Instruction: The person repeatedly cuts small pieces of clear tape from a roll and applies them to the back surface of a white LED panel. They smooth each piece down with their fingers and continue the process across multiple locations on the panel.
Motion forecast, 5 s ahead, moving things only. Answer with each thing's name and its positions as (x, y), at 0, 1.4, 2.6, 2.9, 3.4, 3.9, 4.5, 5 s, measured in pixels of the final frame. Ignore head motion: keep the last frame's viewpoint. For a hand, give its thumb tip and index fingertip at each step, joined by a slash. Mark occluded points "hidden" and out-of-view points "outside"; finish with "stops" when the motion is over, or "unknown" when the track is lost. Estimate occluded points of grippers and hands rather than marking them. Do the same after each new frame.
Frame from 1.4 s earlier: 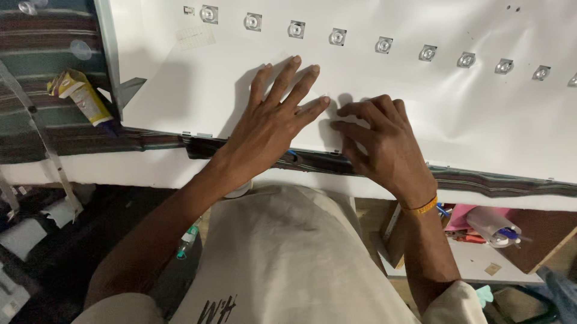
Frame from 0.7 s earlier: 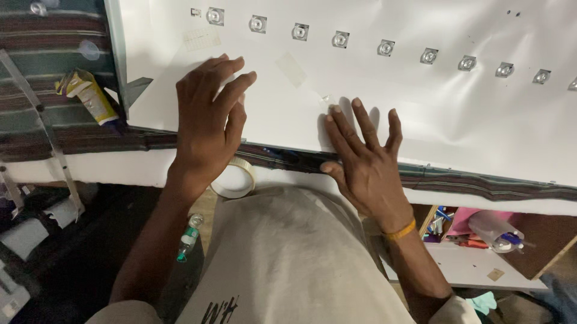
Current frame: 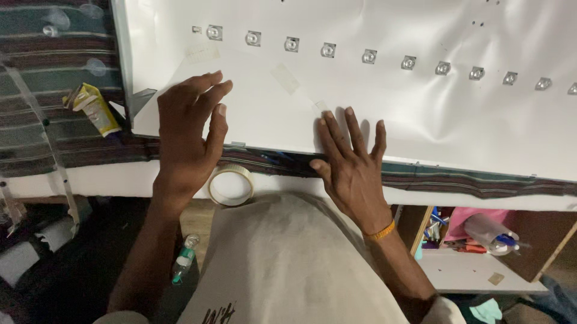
small white triangular sheet piece: (118, 110) (118, 110) (176, 110) (179, 102) (179, 109) (191, 112) (173, 99) (161, 85)
left hand: (224, 108)/(230, 88) (123, 161)/(113, 157) (124, 132)/(136, 122) (147, 120)/(148, 116) (157, 127)/(144, 103) (178, 137)/(144, 97) (141, 110)/(142, 117) (130, 99)/(133, 110)
right hand: (308, 161)/(321, 118) (258, 204)/(257, 197) (166, 126)/(167, 120) (168, 111)/(168, 107) (172, 138)/(169, 122) (175, 128)/(172, 119) (193, 101)/(185, 95) (212, 96)/(208, 91)

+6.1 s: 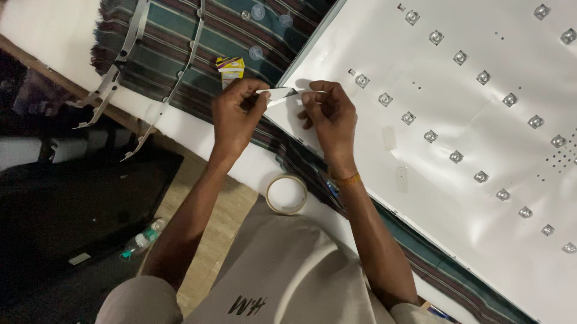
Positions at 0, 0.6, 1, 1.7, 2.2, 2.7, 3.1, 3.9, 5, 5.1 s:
small white triangular sheet piece: (279, 93) (277, 92) (275, 93) (275, 92) (282, 101) (283, 97) (281, 96) (278, 108) (283, 97) (281, 97)
left hand: (269, 95)/(267, 89) (267, 88)/(266, 82) (266, 89)/(265, 87) (266, 91)/(266, 88) (275, 107)/(271, 101) (279, 106)/(268, 106) (277, 106)/(267, 100) (271, 135)/(272, 120) (276, 105)/(262, 84) (277, 106)/(266, 86)
right hand: (308, 98)/(310, 90) (348, 115)/(347, 113) (347, 118)/(344, 117) (345, 120)/(342, 119) (341, 118)/(338, 118) (335, 119)/(334, 117) (337, 120)/(336, 118) (293, 130)/(292, 113) (286, 125)/(290, 98) (285, 124)/(291, 95)

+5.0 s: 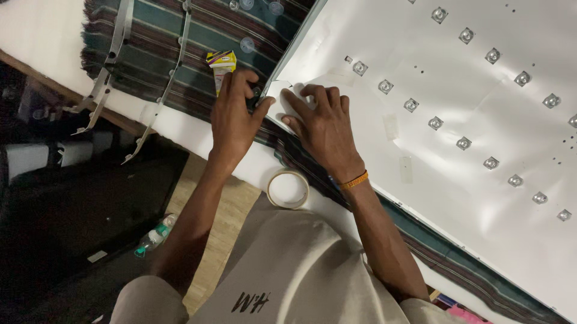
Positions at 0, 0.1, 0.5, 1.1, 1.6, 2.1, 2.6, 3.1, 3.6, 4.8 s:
roll of clear tape: (288, 190) (288, 190) (288, 190) (288, 190) (288, 190) (288, 190) (288, 190) (288, 190) (286, 194) (303, 224)
small white triangular sheet piece: (279, 90) (278, 90) (278, 89) (278, 89) (277, 89) (278, 88) (277, 89) (269, 97) stops
left hand: (272, 100)/(255, 78) (273, 101)/(260, 80) (275, 95)/(270, 82) (268, 95)/(265, 82) (271, 101)/(257, 91) (276, 94)/(263, 87) (269, 91)/(264, 92) (231, 128)/(232, 131) (286, 218)/(278, 193) (288, 222)/(292, 214)
right hand: (282, 120)/(285, 92) (281, 119)/(286, 89) (280, 118)/(286, 89) (284, 117)/(288, 92) (281, 119)/(287, 90) (280, 118)/(288, 87) (282, 119)/(290, 95) (306, 195)/(303, 185) (330, 192)/(335, 183) (320, 237)/(323, 214)

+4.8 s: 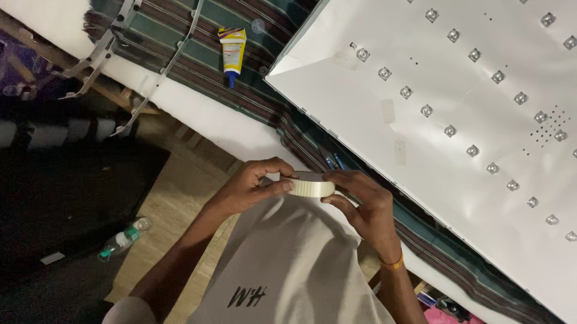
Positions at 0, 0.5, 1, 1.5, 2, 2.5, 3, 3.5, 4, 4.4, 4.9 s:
roll of clear tape: (309, 184) (324, 175) (324, 180) (321, 168) (335, 156) (333, 160) (329, 162) (330, 162) (313, 188) (312, 185) (321, 192)
left hand: (291, 188)/(294, 184) (303, 178)/(310, 175) (304, 182)/(310, 176) (312, 171)/(312, 169) (312, 171)/(311, 159) (304, 174)/(304, 156) (305, 177)/(305, 172) (300, 170)/(299, 163) (292, 189)/(289, 181) (296, 178)/(293, 169) (312, 170)/(304, 165)
right hand: (323, 201)/(327, 178) (339, 188)/(344, 160) (341, 193)/(342, 172) (333, 187)/(336, 163) (313, 187)/(326, 177) (309, 189)/(320, 177) (307, 190)/(318, 178) (309, 190)/(319, 180) (303, 205)/(313, 182) (301, 203)/(313, 174) (327, 198)/(325, 178)

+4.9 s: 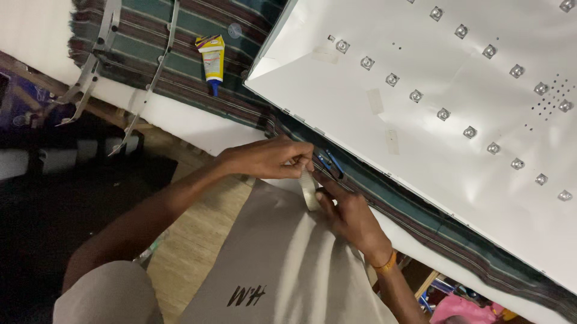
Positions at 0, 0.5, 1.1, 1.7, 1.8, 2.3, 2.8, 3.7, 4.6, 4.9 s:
roll of clear tape: (310, 192) (314, 195) (316, 199) (319, 201) (319, 201) (322, 202) (317, 199) (269, 136) (248, 108) (248, 108)
blue thread snips: (328, 163) (341, 181) (354, 200) (355, 201) (355, 201) (347, 199) (337, 195) (255, 157) (253, 122) (253, 122)
short strip of clear tape: hidden hidden hidden hidden hidden hidden (318, 173) (219, 103) (271, 126) (293, 130)
left hand: (302, 169)/(293, 165) (305, 175)/(302, 167) (313, 175)/(308, 169) (323, 177)/(320, 171) (321, 176)/(319, 170) (327, 179)/(323, 173) (318, 164)/(311, 162) (207, 106)/(207, 107) (260, 127)/(255, 126) (288, 139)/(282, 131)
right hand: (320, 196)/(316, 176) (321, 171)/(331, 153) (350, 206)/(354, 182) (347, 206)/(347, 189) (348, 206)/(348, 190) (338, 205)/(337, 190) (330, 204)/(329, 189) (254, 167)/(258, 150) (278, 140)/(283, 123) (293, 145)/(293, 121)

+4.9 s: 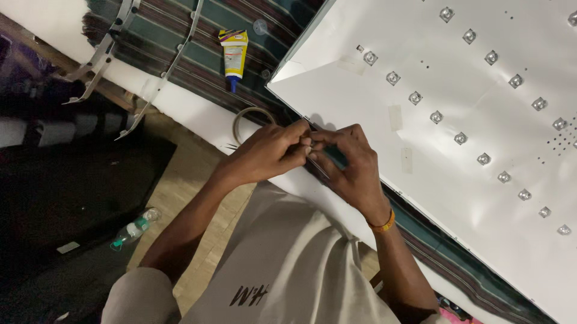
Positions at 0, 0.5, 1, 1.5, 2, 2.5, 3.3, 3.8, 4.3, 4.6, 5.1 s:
small white triangular sheet piece: (280, 76) (288, 69) (293, 68) (293, 69) (285, 71) (279, 73) (332, 120) (335, 120) (340, 122) (337, 121) (302, 99)
short strip of clear tape: (311, 142) (339, 124) (351, 124) (351, 128) (351, 129) (350, 129) (366, 118) (365, 127) (363, 122) (358, 118) (313, 86)
left hand: (305, 150)/(299, 141) (290, 79)/(277, 66) (291, 72)/(280, 66) (295, 73)/(281, 66) (282, 76)/(272, 66) (277, 75)/(270, 70) (338, 120)/(340, 109) (341, 124)/(343, 111) (345, 126)/(349, 115) (340, 123)/(344, 111) (309, 100)/(305, 95)
right hand: (309, 158)/(313, 135) (341, 129)/(353, 119) (354, 131)/(366, 125) (356, 134)/(367, 128) (357, 134)/(369, 129) (355, 134)/(366, 128) (366, 129)/(395, 97) (363, 137)/(398, 94) (356, 131)/(403, 91) (349, 124)/(416, 94) (360, 112)/(372, 95)

